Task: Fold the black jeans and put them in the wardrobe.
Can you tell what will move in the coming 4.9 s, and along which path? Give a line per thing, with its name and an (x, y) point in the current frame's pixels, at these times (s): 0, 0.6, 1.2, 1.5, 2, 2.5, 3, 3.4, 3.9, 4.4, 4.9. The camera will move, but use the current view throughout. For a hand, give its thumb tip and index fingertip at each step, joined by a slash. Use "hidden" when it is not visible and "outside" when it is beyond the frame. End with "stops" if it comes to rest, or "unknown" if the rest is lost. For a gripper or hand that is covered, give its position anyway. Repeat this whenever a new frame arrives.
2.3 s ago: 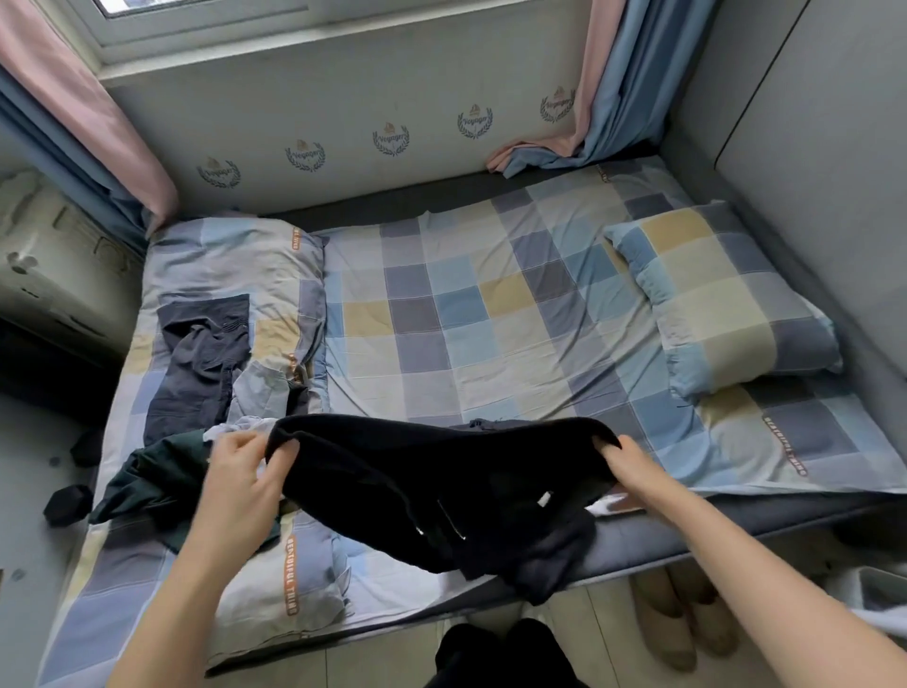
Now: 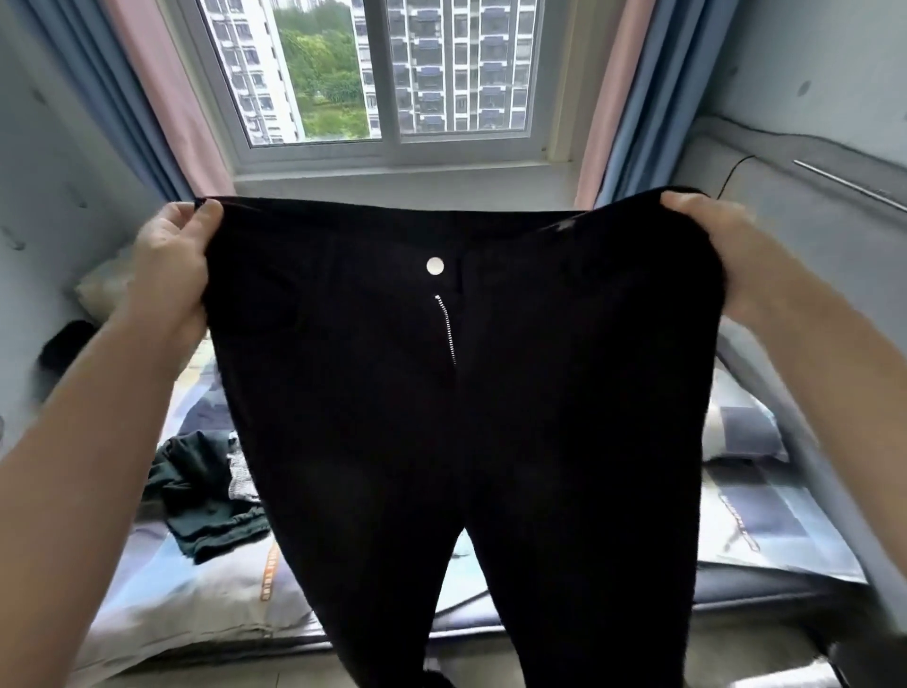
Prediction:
black jeans: (465, 440) (444, 406) (438, 399) (438, 399) (438, 408) (442, 407) (452, 411) (455, 422) (423, 430) (410, 450) (464, 447)
left hand: (215, 199)/(220, 206) (305, 291)/(308, 295) (386, 333)/(374, 322) (389, 466)/(379, 454) (397, 505)/(392, 482) (401, 561)/(411, 517) (487, 565)/(477, 556) (436, 600)/(438, 600) (340, 582)/(324, 576) (351, 623)/(347, 620) (426, 510)/(428, 489)
right hand: (658, 192)/(644, 207) (538, 278)/(536, 288) (491, 330)/(489, 308) (495, 439)/(509, 430) (515, 469)/(525, 472) (532, 535)/(538, 537) (536, 539)/(536, 541) (555, 574)/(563, 579) (421, 561)/(422, 564) (418, 599)/(422, 602) (513, 470)/(518, 472)

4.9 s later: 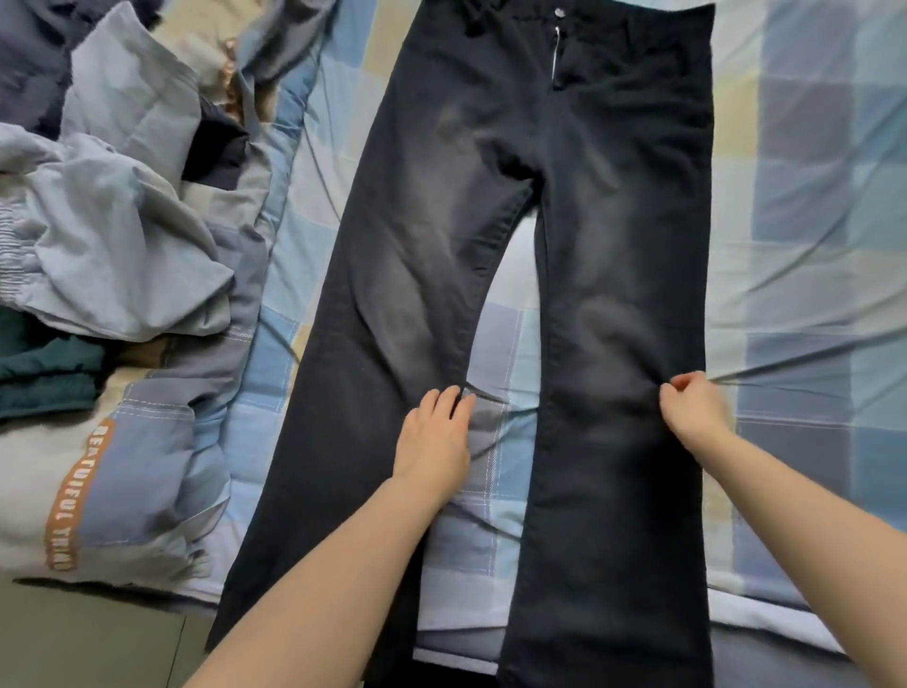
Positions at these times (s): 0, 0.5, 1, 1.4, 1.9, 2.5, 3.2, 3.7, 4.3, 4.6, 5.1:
black jeans: (560, 284) (568, 269) (453, 287) (461, 281) (412, 299) (400, 308) (356, 343) (353, 311) (375, 338) (377, 346) (385, 341)
left hand: (455, 434)/(469, 384) (637, 406)/(609, 350) (390, 346)/(399, 329) (400, 298)/(385, 288) (312, 378)/(305, 352) (360, 437)/(358, 438) (275, 582)/(261, 568) (202, 653)/(191, 667) (217, 606)/(237, 637) (236, 608)/(251, 628) (239, 621)/(246, 641)
right hand: (667, 387)/(673, 389) (637, 340)/(640, 321) (485, 238)/(458, 216) (431, 212)/(420, 212) (361, 215)/(360, 213) (428, 406)/(434, 388) (249, 576)/(227, 588) (288, 413)/(286, 400) (417, 480)/(437, 471) (420, 487)/(430, 508) (414, 544)/(431, 546)

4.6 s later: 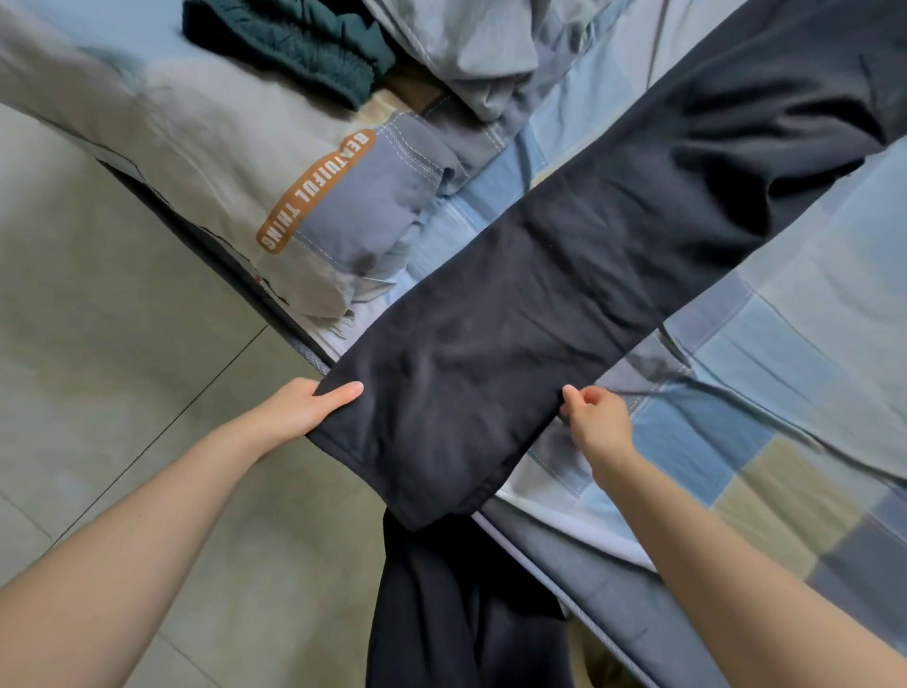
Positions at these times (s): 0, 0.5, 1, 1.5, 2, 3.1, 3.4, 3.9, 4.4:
black jeans: (624, 234) (646, 234) (659, 229) (644, 238) (682, 194) (709, 165) (711, 162) (734, 149) (765, 102)
left hand: (360, 382)/(356, 406) (351, 394)/(347, 414) (334, 376)/(337, 349) (598, 171)/(574, 159) (665, 99)/(670, 62) (734, 56)/(710, 48) (732, 60)/(721, 42) (739, 95)/(728, 79) (724, 19)/(714, 17)
right hand: (566, 387)/(569, 411) (543, 431)/(554, 442) (566, 424)/(566, 421) (776, 209)/(765, 224) (827, 178)/(838, 181) outside outside outside outside

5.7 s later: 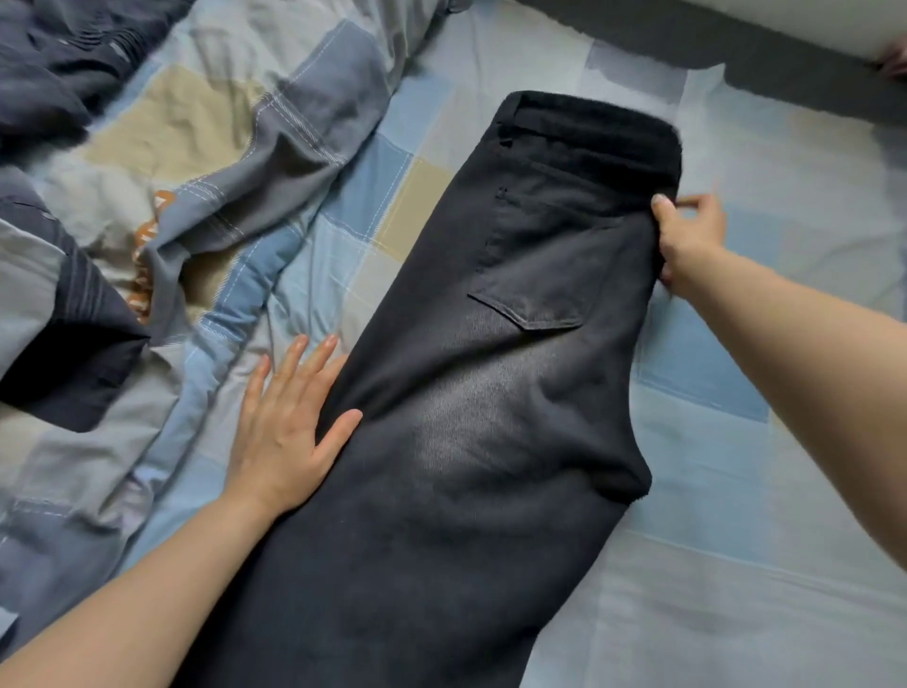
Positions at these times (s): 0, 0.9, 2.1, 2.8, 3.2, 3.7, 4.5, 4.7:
black jeans: (461, 468) (429, 545) outside hidden outside outside outside outside
left hand: (351, 408)/(340, 350) (330, 493)/(294, 480) unknown
right hand: (675, 184)/(678, 199) (581, 550)/(543, 559) unknown

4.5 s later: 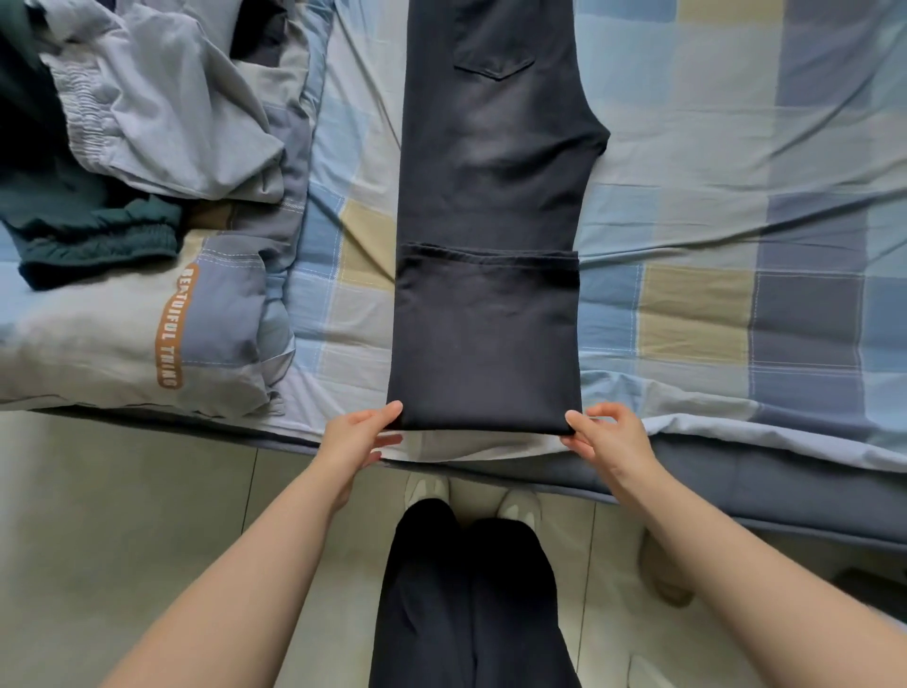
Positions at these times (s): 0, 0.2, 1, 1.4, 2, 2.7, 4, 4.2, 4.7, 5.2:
black jeans: (489, 213) (501, 258) (502, 208) (497, 199) (498, 204) (498, 180) (495, 210) (496, 203) (495, 202) (508, 299)
left hand: (400, 406)/(398, 418) (408, 488)/(405, 513) (393, 156)/(389, 161) (446, 204)/(436, 156) (529, 178)/(531, 168) (539, 213)/(540, 199) (434, 307)/(424, 316) (368, 242)/(406, 213) (426, 218)/(468, 201) (432, 334)/(464, 319)
right hand: (568, 411)/(578, 413) (600, 495)/(610, 452) (646, 144)/(631, 178) (597, 242)/(598, 256) (602, 237)/(605, 253) (564, 198)/(546, 249) (584, 276)/(598, 277) (622, 228)/(578, 207) (588, 211)/(527, 215) (584, 309)/(540, 300)

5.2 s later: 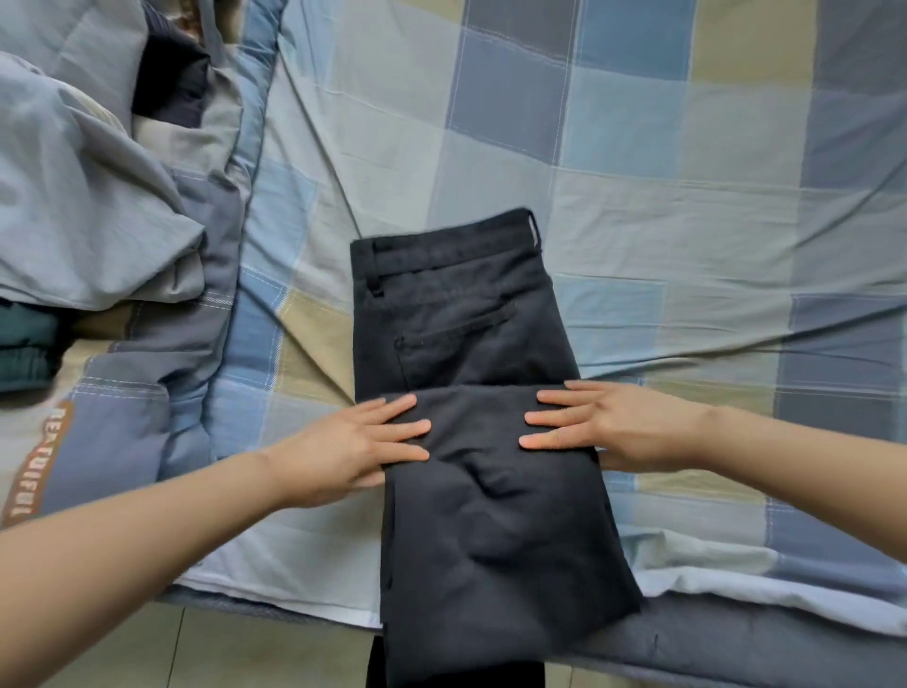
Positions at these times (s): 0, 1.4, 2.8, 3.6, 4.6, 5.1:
black jeans: (482, 433) (444, 365) hidden hidden hidden hidden
left hand: (385, 474)/(427, 454) (386, 391)/(345, 380) unknown
right hand: (575, 454)/(520, 439) (522, 370)/(566, 337) unknown

